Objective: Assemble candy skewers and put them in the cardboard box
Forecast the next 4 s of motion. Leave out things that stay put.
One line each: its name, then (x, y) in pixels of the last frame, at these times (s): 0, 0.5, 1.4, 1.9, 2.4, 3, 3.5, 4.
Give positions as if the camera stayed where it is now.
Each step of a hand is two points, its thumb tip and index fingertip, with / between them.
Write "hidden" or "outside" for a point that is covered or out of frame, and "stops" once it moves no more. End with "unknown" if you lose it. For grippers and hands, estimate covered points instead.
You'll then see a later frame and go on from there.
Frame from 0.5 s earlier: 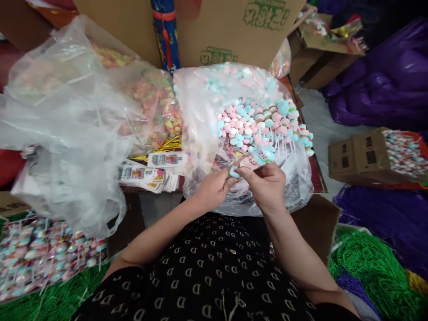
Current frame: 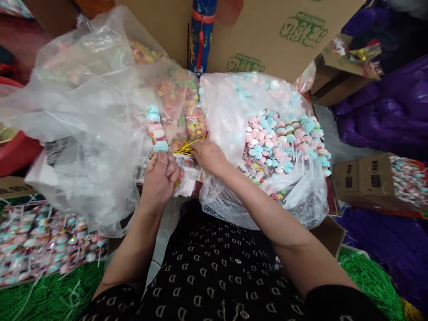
wrapped pastel candy skewer: (157, 130) (151, 128) (172, 127) (201, 130) (204, 130) (233, 148) (236, 146) (226, 130)
gold twist tie: hidden (208, 137) (202, 138) (204, 152) (205, 153) (218, 168) (220, 166) (219, 152)
left hand: (167, 145)/(172, 160) (161, 141)/(166, 157) (184, 142)/(181, 154) (200, 152)/(198, 160) (203, 148)/(200, 160) (220, 165)/(212, 182) (224, 162)/(212, 178) (221, 141)/(219, 162)
right hand: (193, 151)/(190, 152) (200, 146)/(200, 151) (208, 140)/(206, 146) (205, 153)/(202, 154) (208, 153)/(201, 153) (220, 165)/(209, 157) (225, 166)/(214, 165) (220, 150)/(220, 158)

